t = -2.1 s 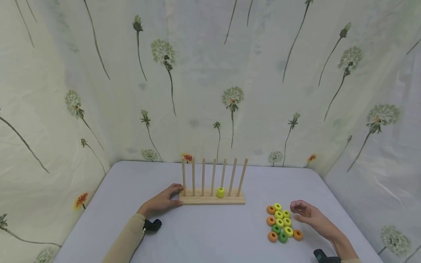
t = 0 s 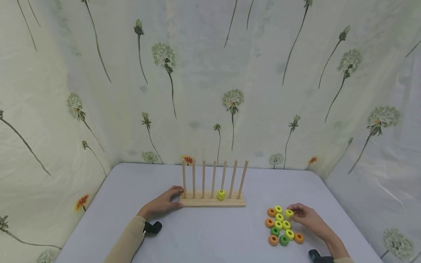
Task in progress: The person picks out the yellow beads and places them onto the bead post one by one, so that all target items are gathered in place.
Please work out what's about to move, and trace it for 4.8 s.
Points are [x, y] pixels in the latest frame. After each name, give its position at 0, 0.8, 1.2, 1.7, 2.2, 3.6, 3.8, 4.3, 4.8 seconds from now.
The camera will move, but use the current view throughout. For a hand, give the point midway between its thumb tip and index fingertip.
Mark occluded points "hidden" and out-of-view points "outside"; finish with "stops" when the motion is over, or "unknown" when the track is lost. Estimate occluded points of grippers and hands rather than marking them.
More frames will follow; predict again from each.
yellow bead: [289, 213] [287, 207] [278, 206] [262, 207] [249, 208] [234, 183] [232, 177] [231, 167] [231, 160]
right hand: [293, 211] [290, 203] [281, 202] [268, 203] [254, 204] [241, 181] [240, 175] [238, 166] [238, 159]

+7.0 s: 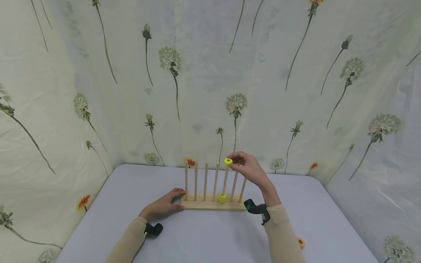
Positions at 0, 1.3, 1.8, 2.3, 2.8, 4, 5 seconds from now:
yellow bead: [228, 162] [223, 193] stops
right hand: [235, 161] [236, 161] [238, 159] [240, 160] [242, 174] [271, 205] [291, 207]

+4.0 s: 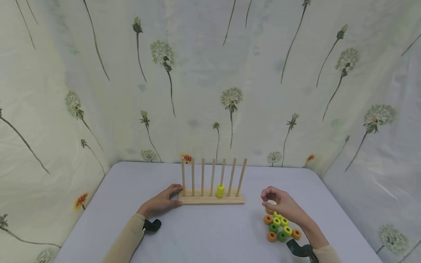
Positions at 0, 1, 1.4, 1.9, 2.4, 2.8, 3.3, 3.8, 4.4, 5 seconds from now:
yellow bead: hidden [277, 206] [277, 206] [277, 206] [276, 206] [276, 205] [278, 203] [278, 197] [271, 194] [256, 198]
right hand: [267, 198] [288, 200] [284, 201] [282, 203] [280, 203] [281, 203] [282, 201] [283, 194] [276, 192] [261, 196]

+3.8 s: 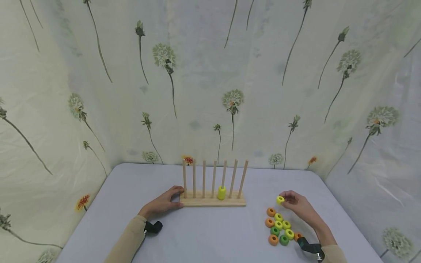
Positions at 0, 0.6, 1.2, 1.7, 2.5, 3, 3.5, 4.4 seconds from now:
yellow bead: [280, 199] [273, 196] [257, 200] [246, 205] [239, 198] [235, 189] [234, 179] [233, 162]
right hand: [285, 197] [278, 194] [263, 198] [252, 201] [245, 195] [242, 187] [241, 177] [240, 161]

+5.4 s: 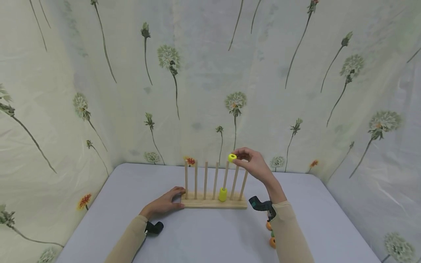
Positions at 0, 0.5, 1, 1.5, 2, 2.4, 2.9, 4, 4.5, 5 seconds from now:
yellow bead: [232, 158] [231, 159] [230, 159] [229, 160] [224, 188] stops
right hand: [240, 157] [238, 158] [238, 158] [237, 159] [237, 159] [237, 159] [238, 159] [244, 168] [244, 183] [242, 200]

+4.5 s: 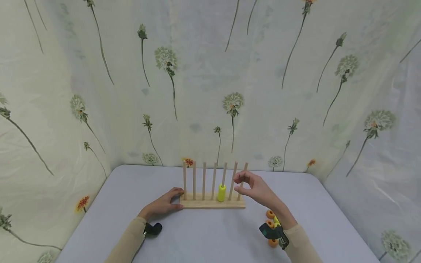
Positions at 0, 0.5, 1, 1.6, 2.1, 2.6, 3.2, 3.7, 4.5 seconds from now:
right hand: [241, 183] [240, 200] [242, 215] [254, 222] [272, 218] [291, 213] [294, 216] [291, 218] [289, 222]

